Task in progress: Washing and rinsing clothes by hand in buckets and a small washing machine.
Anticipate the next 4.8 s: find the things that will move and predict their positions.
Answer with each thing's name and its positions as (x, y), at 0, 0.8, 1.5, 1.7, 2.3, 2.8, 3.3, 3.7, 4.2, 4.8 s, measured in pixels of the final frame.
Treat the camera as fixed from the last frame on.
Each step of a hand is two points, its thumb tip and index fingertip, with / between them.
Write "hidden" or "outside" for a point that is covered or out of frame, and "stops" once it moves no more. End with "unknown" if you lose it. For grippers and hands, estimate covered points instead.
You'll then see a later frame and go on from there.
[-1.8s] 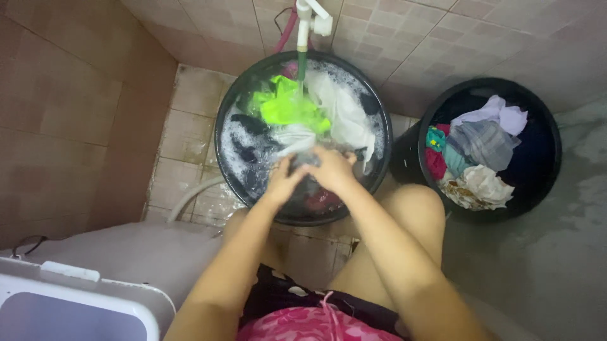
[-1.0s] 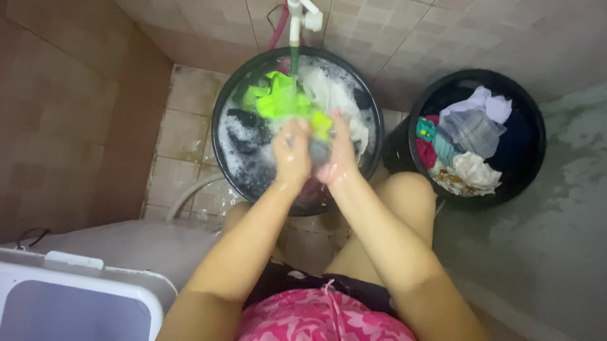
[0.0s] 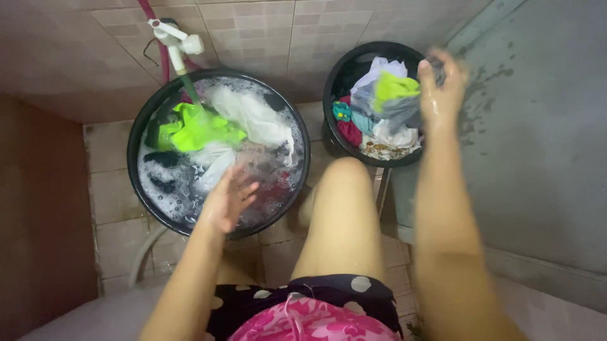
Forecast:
gray and lime garment: (402, 95) (415, 123) stops
red garment: (273, 192) (249, 199) (251, 195) (237, 195) (234, 196) (225, 166) (209, 157) (239, 201) (360, 96) (368, 58)
left hand: (230, 169)/(243, 164) (247, 198)/(243, 193) (232, 206)/(231, 204) (226, 191)/(222, 188) (243, 213)/(207, 184) (230, 170)/(216, 156) (185, 153)/(195, 139) (248, 181)/(257, 185) (248, 191)/(247, 182) (233, 213)/(229, 209)
right hand: (420, 65)/(435, 55) (266, 215)/(249, 176) (260, 183)/(253, 163) (255, 187)/(235, 157) (245, 186)/(252, 183) (273, 130)/(258, 134) (226, 120)/(219, 128) (231, 210)/(233, 198) (397, 77)/(406, 70) (265, 157)/(266, 122)

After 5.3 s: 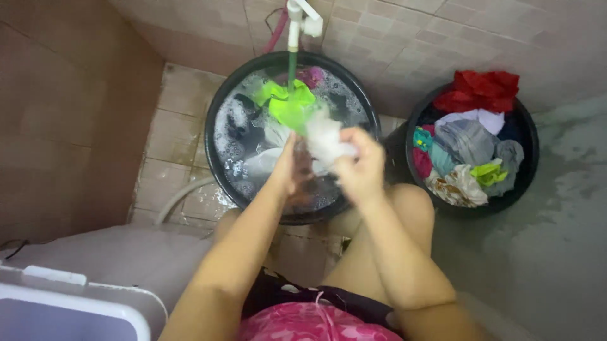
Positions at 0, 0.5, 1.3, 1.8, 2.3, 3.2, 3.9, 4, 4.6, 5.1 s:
white garment with black trim: (327, 142) (321, 138) (339, 125) (312, 155) (271, 210) (467, 138) (474, 136) stops
neon green garment: (289, 104) (289, 104) (289, 104) (289, 104) (289, 104) (289, 104) (317, 121) (318, 123) (312, 141) (312, 144)
left hand: (294, 135)/(302, 136) (295, 159)/(278, 143) (299, 129)/(298, 115) (280, 120)/(292, 107) (312, 127)/(318, 134) (300, 166)/(297, 152) (288, 174)/(288, 172) (285, 154)/(289, 156) (293, 160)/(279, 145) (313, 185)/(296, 141)
right hand: (337, 156)/(332, 140) (333, 145)/(339, 132) (383, 120)/(395, 113) (359, 117)/(332, 113) (272, 213)/(274, 204) (490, 136)/(538, 117) (311, 146)/(319, 144) (313, 140)/(325, 140) (346, 135)/(351, 131) (331, 149)/(335, 144)

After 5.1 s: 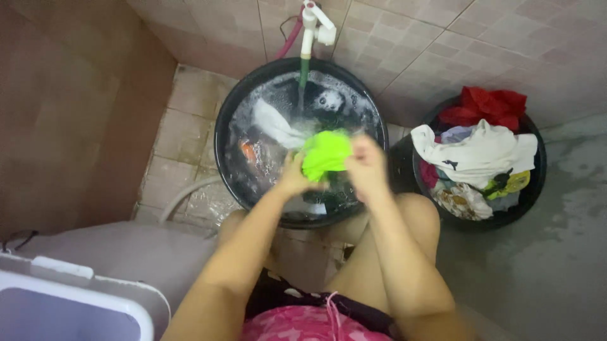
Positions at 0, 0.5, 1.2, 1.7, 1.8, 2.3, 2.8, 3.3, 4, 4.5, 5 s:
neon green garment: (326, 154) (337, 171) (305, 208) (454, 150) (491, 146) (488, 141) stops
magenta garment: (363, 109) (363, 109) (363, 109) (363, 109) (363, 109) (308, 179) (295, 174) (316, 167) (337, 172) (339, 164) (484, 178)
left hand: (322, 193)/(307, 148) (336, 175)/(342, 149) (318, 150)/(324, 148) (333, 164)/(330, 140) (316, 159)/(313, 148) (301, 187)/(297, 182) (293, 153)/(303, 160) (308, 193)/(294, 161) (349, 194)/(334, 147) (311, 143)/(322, 145) (344, 151)/(357, 150)
right hand: (343, 158)/(347, 154) (367, 138)/(331, 139) (299, 206)/(305, 203) (470, 132)/(490, 126) (516, 130)/(544, 127) (319, 181)/(323, 154) (291, 191)/(298, 187) (322, 185)/(319, 174) (343, 142)/(320, 143) (329, 155)/(332, 157) (485, 153)/(503, 149)

